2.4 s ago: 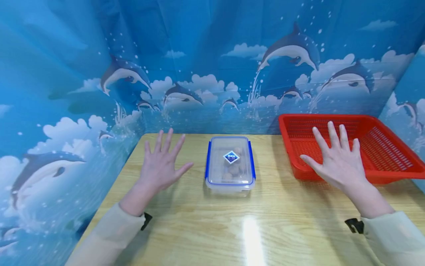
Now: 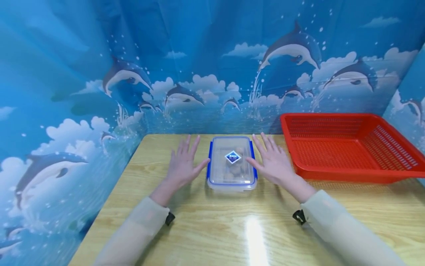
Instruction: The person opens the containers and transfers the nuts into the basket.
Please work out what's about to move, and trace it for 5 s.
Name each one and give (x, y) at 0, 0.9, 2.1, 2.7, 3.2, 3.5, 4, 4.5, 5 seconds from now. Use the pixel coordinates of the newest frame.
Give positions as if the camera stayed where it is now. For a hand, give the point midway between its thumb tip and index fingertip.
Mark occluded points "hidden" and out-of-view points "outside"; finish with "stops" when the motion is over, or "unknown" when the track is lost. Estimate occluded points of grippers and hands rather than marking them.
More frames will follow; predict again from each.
left hand: (204, 148) (209, 155) stops
right hand: (250, 147) (253, 153) stops

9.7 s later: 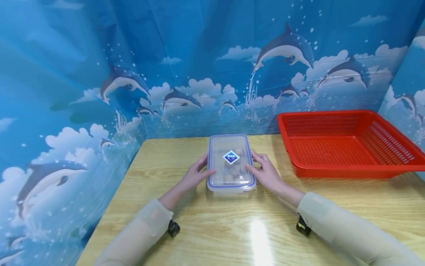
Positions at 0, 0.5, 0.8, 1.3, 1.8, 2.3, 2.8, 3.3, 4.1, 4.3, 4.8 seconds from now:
clear plastic lid with blue seal: (230, 160) (229, 158) (228, 157) (227, 149) (223, 143) (219, 138) (217, 138) (215, 141) (220, 150) (220, 152) (218, 154)
left hand: (212, 160) (210, 158) (206, 157) (203, 149) (199, 145) (195, 142) (194, 142) (195, 146) (193, 145) (194, 147) (196, 151)
right hand: (249, 157) (248, 156) (247, 154) (247, 144) (246, 139) (242, 138) (241, 143) (241, 143) (243, 147) stops

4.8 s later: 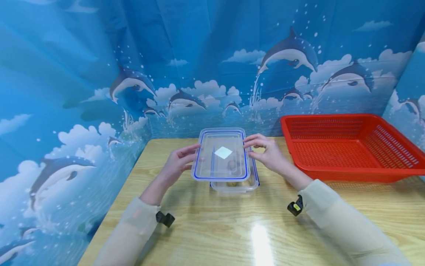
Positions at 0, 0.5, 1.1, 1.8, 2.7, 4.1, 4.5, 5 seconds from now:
clear plastic lid with blue seal: (222, 154) (217, 152) (210, 153) (184, 161) (168, 175) (169, 180) (170, 177) (170, 177)
left hand: (200, 150) (196, 150) (187, 152) (160, 159) (148, 171) (150, 180) (149, 174) (155, 164)
right hand: (245, 149) (245, 141) (233, 146) (203, 157) (186, 171) (185, 178) (183, 176) (197, 168)

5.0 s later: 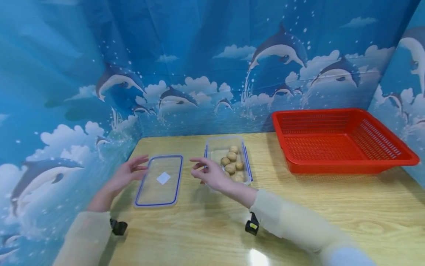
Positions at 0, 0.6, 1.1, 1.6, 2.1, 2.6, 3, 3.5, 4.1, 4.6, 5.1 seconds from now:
walnut: (225, 177) (225, 177) (225, 177) (225, 177) (224, 178) (221, 179) (220, 176) (227, 166) (255, 148) (283, 136) (300, 139)
left hand: (147, 163) (184, 149) (205, 156) (208, 158) stops
right hand: (190, 166) (222, 157) (223, 165) (221, 171) (221, 178) (220, 180) (219, 177) (225, 167) (254, 149) (283, 138) (299, 141)

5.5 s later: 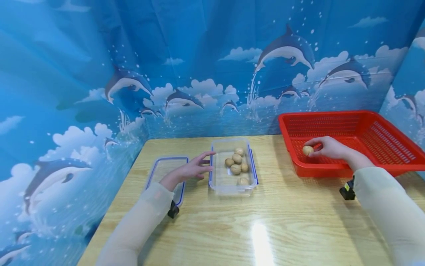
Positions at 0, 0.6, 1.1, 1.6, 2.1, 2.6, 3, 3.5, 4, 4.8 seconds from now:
walnut: (243, 183) (243, 183) (243, 183) (243, 183) (243, 183) (243, 183) (243, 183) (239, 179) (238, 177) (246, 156)
right hand: (306, 151) (306, 158) (305, 150) (285, 139) (253, 151) (236, 172) (237, 178) (236, 180) (236, 181) (242, 160)

